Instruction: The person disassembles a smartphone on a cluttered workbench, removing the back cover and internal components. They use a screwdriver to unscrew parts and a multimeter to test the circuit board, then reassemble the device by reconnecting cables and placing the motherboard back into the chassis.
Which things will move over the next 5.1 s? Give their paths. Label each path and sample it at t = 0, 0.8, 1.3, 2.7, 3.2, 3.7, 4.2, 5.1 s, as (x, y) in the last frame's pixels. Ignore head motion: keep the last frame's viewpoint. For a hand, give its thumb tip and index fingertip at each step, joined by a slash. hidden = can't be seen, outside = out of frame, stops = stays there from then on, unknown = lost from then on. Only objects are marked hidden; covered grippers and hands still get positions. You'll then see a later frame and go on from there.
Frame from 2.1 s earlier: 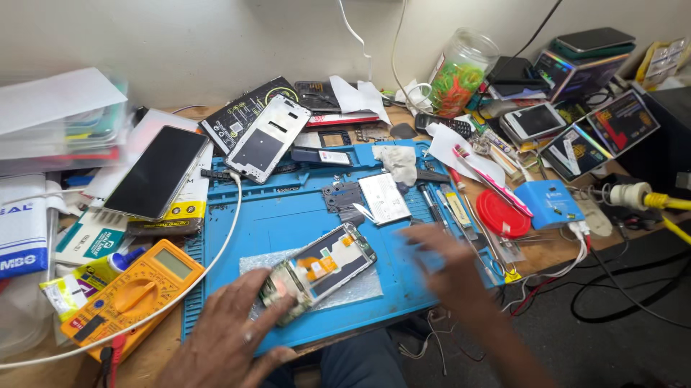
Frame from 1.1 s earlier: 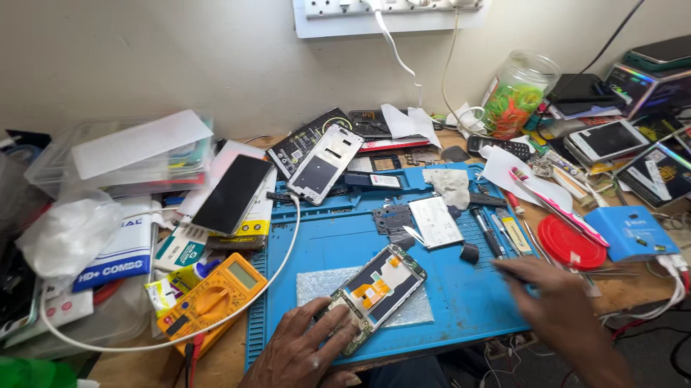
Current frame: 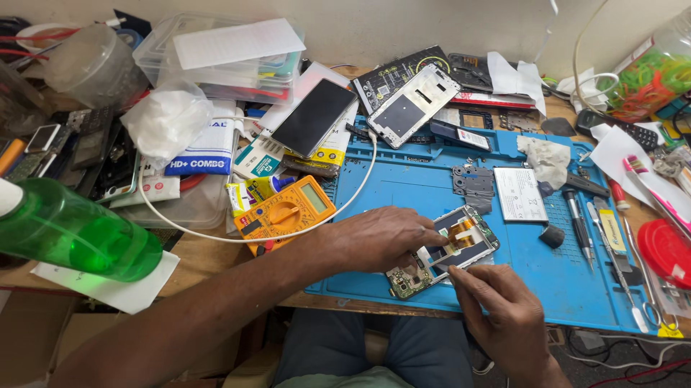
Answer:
small metal tweezers: (443, 260) (443, 261) (444, 260) (443, 256) (443, 258) hidden hidden (564, 259)
left hand: (413, 270)/(448, 244) (413, 276)/(447, 242) (411, 272)/(446, 244) (411, 275)/(447, 236) (410, 277)/(444, 227) (407, 276)/(439, 226) (402, 263)/(402, 238) (386, 268)/(398, 243)
right hand: (457, 287)/(454, 267) (447, 291)/(447, 269) (445, 283)/(448, 267) (444, 258)/(451, 247) (449, 254)/(455, 247) (512, 265)/(518, 256) (591, 254)/(599, 234) (429, 264)/(436, 243)

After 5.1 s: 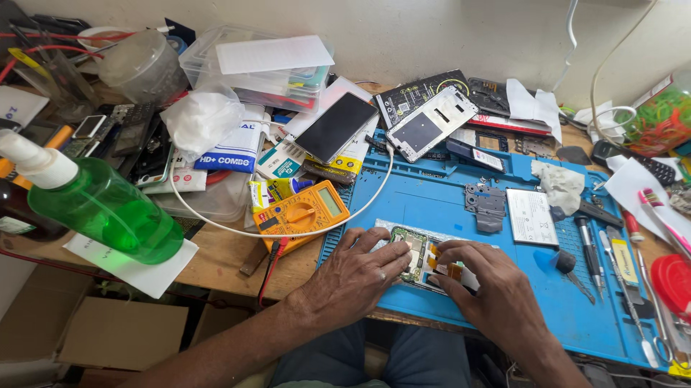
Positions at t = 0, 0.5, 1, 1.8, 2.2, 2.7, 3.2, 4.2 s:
opened smartphone chassis with orange flex cable: (441, 265) (359, 342) (437, 265) (442, 272) (441, 271) (428, 265) (428, 262) (421, 262)
left hand: (396, 278)/(409, 255) (316, 294)/(324, 274) (380, 289)/(393, 264) (390, 286)/(403, 261) (392, 284)/(404, 260) (391, 283)/(403, 257) (385, 285)/(405, 262) (383, 285)/(404, 263)
right hand: (438, 279)/(446, 258) (342, 331)/(334, 306) (432, 247)/(432, 249) (450, 262)/(439, 245) (449, 261)/(446, 253) (438, 276)/(428, 259) (435, 280)/(421, 261) (438, 282)/(414, 265)

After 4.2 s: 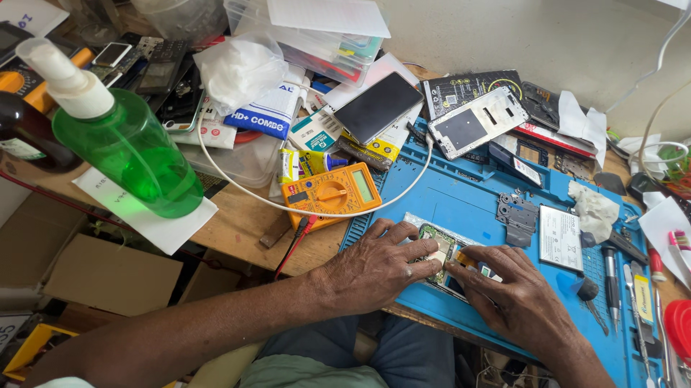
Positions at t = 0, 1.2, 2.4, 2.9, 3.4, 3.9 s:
opened smartphone chassis with orange flex cable: (456, 266) (451, 267) (453, 269) (465, 279) stops
left hand: (411, 282)/(439, 264) (404, 284)/(435, 266) (409, 280)/(437, 265) (410, 271)/(436, 261) stops
right hand: (466, 290)/(446, 267) (460, 288)/(445, 272) (460, 277)/(450, 261) (488, 267)/(474, 241) (480, 271)/(460, 250) (483, 275)/(473, 255)

